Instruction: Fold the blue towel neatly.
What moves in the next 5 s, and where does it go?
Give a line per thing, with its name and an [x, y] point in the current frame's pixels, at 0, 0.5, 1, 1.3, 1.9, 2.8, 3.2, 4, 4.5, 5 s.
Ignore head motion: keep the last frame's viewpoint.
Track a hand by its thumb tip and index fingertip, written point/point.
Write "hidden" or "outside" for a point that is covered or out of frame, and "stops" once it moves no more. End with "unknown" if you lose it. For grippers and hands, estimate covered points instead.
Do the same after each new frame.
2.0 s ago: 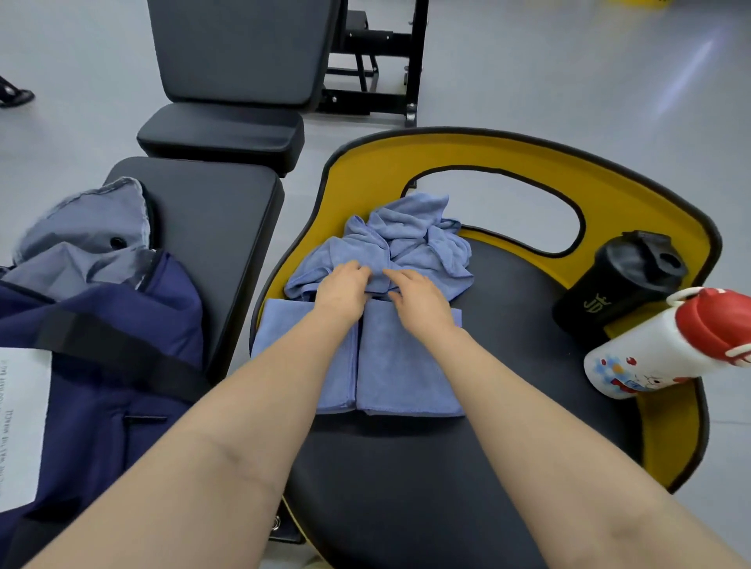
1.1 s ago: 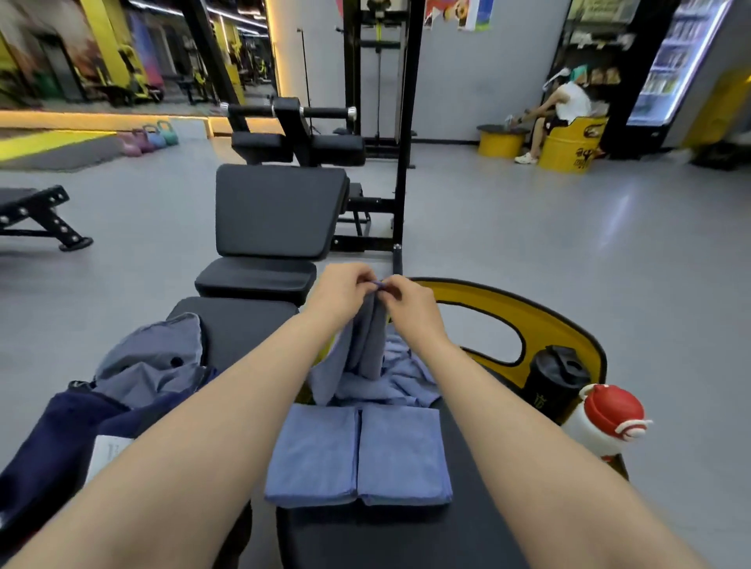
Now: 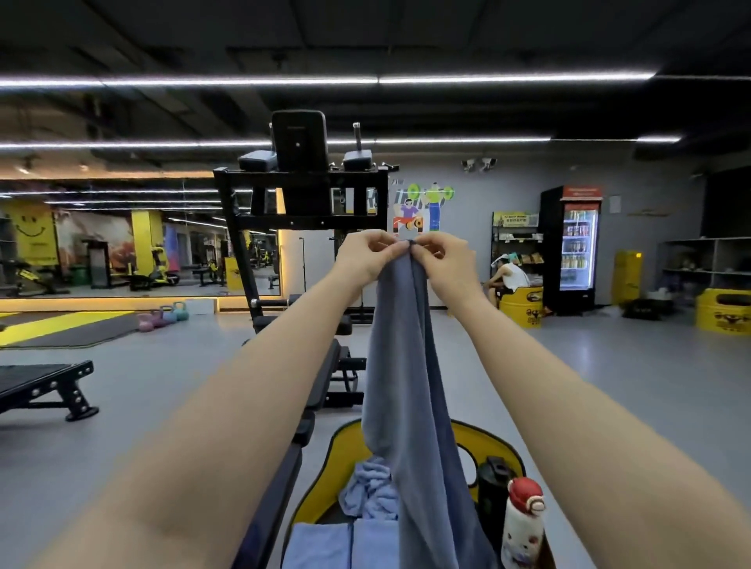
blue towel: [411, 417] [416, 447] [404, 432] [417, 474] [435, 543] outside outside outside outside outside
left hand: [407, 243]/[404, 245] [413, 275]/[411, 277] [345, 322]/[348, 316] [310, 288]/[322, 285] [334, 308]/[335, 307] [339, 411]/[344, 413] [335, 490]/[341, 493] outside outside outside
right hand: [412, 243]/[407, 241] [411, 271]/[408, 267] [483, 261]/[479, 261] [519, 263]/[512, 261] [548, 318]/[542, 315] [479, 422]/[476, 423] [469, 504]/[464, 504] outside outside outside

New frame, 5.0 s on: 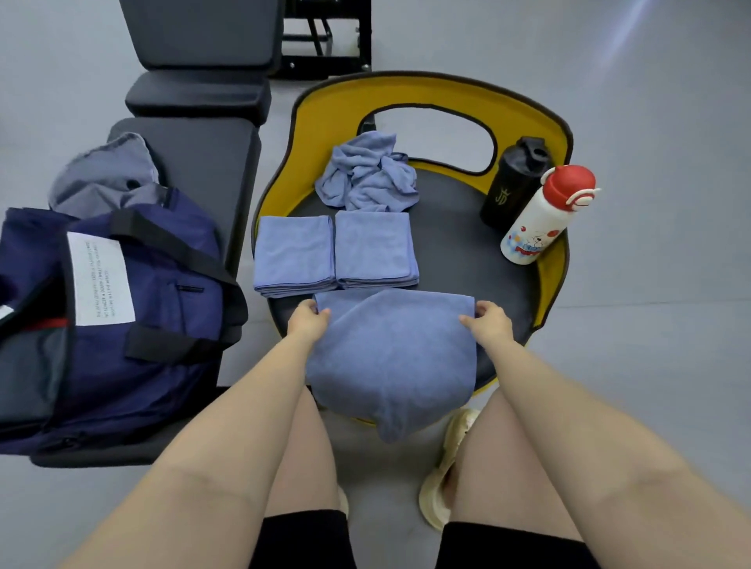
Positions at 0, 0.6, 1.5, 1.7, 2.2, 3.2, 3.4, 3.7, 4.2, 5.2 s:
blue towel: [393, 355] [393, 354] [409, 330] [403, 319] [405, 306] [405, 322] [408, 320] [426, 345] [426, 363] [403, 312]
left hand: [327, 310]/[313, 305] [320, 291]/[313, 293] [294, 261]/[288, 243] [288, 248]/[282, 231] [260, 216]/[253, 202] [248, 203]/[249, 194] [237, 205]/[239, 197] [258, 241]/[264, 233] [322, 316]/[298, 260] [322, 243]/[313, 226]
right hand: [462, 315]/[476, 305] [485, 296]/[486, 293] [539, 250]/[535, 239] [531, 255]/[534, 229] [570, 234]/[573, 220] [597, 256]/[588, 235] [615, 240]/[607, 230] [625, 264]/[618, 259] [561, 276]/[566, 273] [494, 227]/[495, 224]

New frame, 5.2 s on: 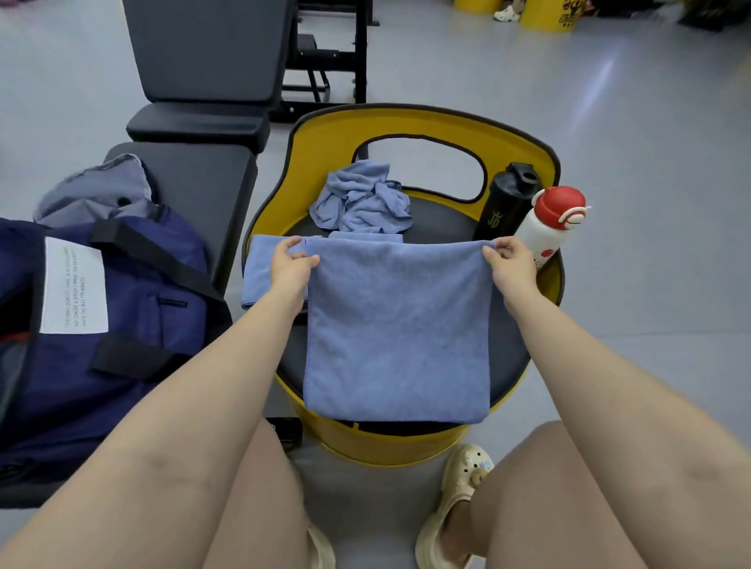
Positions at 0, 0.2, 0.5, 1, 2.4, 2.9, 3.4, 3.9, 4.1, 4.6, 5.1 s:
blue towel: [398, 331] [397, 339] [398, 355] [397, 380] [395, 367] [393, 359] [392, 357] [389, 357] [389, 358] [373, 359] [402, 363]
left hand: [314, 258]/[305, 242] [309, 274]/[314, 264] [300, 316]/[307, 306] [297, 389]/[304, 384] [367, 378]/[357, 347] [379, 348]/[378, 316] [342, 344]/[336, 318] [318, 343]/[299, 332] [321, 347]/[309, 354] [306, 334]/[290, 318] [380, 350]/[346, 302]
right hand: [489, 244]/[489, 241] [492, 262]/[487, 259] [503, 304]/[499, 298] [496, 381]/[491, 378] [411, 376]/[415, 346] [391, 345]/[390, 318] [433, 347]/[442, 321] [403, 348]/[414, 318] [395, 353]/[407, 323] [369, 358]/[384, 326] [355, 321]/[359, 328]

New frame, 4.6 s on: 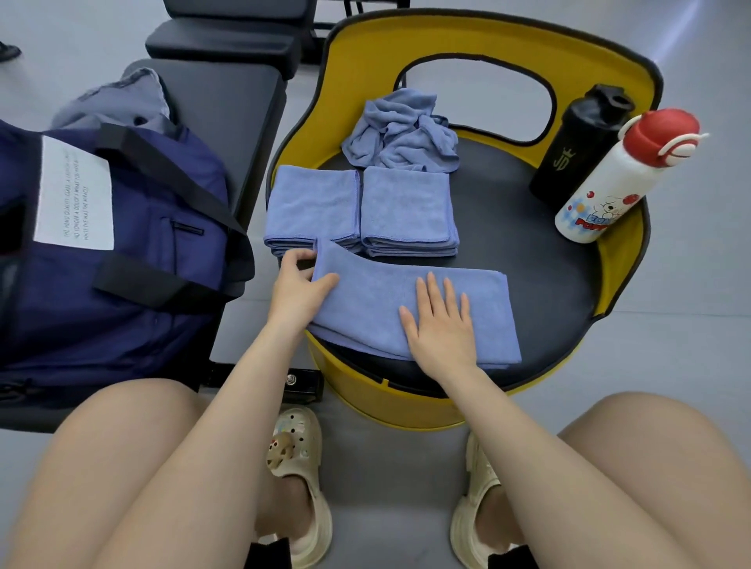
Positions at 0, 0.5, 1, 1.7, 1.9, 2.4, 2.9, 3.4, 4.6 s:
blue towel: [408, 310] [447, 316] [444, 311] [468, 311] [468, 313] [460, 311] [462, 316] [431, 261] [300, 171]
left hand: [335, 275]/[318, 255] [420, 297]/[383, 241] [405, 334]/[422, 284] [418, 341]/[456, 294] [442, 343]/[460, 298] [441, 305]/[431, 273] [437, 316]/[420, 301] [401, 247]/[386, 235] [288, 163]/[284, 129]
right hand: [404, 308]/[422, 275] [393, 262]/[395, 272] [454, 283]/[446, 285] [519, 305]/[515, 296] [518, 306]/[520, 297] [465, 307]/[474, 278] [484, 309]/[516, 295] [453, 263]/[464, 258] [324, 165]/[336, 135]

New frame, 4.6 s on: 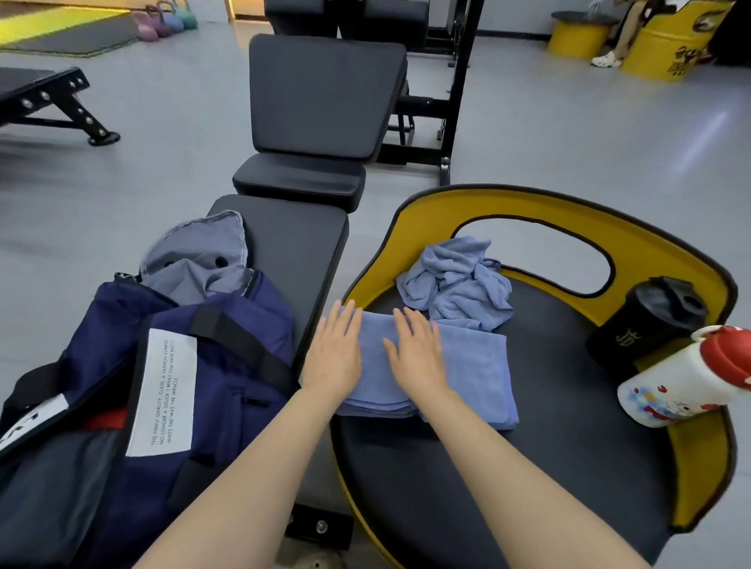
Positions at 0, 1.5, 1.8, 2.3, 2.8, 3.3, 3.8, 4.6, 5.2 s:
blue towel: [371, 361] [372, 394] stops
blue towel with Yoga Fitness print: [462, 287] [491, 287] [507, 270] [643, 176] outside hidden hidden hidden [610, 548]
left hand: [354, 331]/[353, 297] [506, 255]/[504, 257] [551, 199]/[544, 204] outside unknown
right hand: [388, 333]/[401, 301] [522, 256]/[517, 252] [561, 201]/[550, 197] outside unknown

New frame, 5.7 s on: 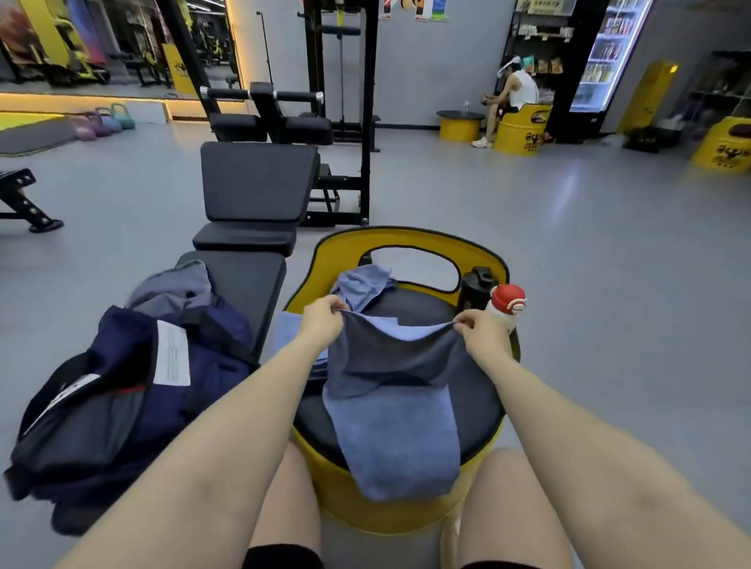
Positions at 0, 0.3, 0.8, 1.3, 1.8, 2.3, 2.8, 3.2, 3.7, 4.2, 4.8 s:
blue towel with Yoga Fitness print: [393, 399] [395, 423] [391, 426] [393, 434] [393, 433] [395, 431] [397, 419] [400, 393] [393, 351] [395, 352] [395, 345]
left hand: [329, 312]/[346, 314] [332, 369]/[350, 370] [351, 444]/[354, 450] [330, 406]/[335, 407] [337, 389]/[334, 382] [347, 386]/[344, 386] [335, 357]/[333, 355] [327, 329]/[324, 323] [308, 282]/[307, 274] [306, 267]/[309, 258] [306, 260]/[303, 253]
right hand: [459, 321]/[451, 322] [453, 379]/[446, 381] [445, 459]/[443, 455] [444, 422]/[446, 420] [443, 396]/[450, 391] [436, 388]/[440, 388] [450, 364]/[450, 362] [481, 329]/[481, 326] [488, 302]/[487, 298] [500, 291]/[507, 291] [510, 303]/[511, 290]

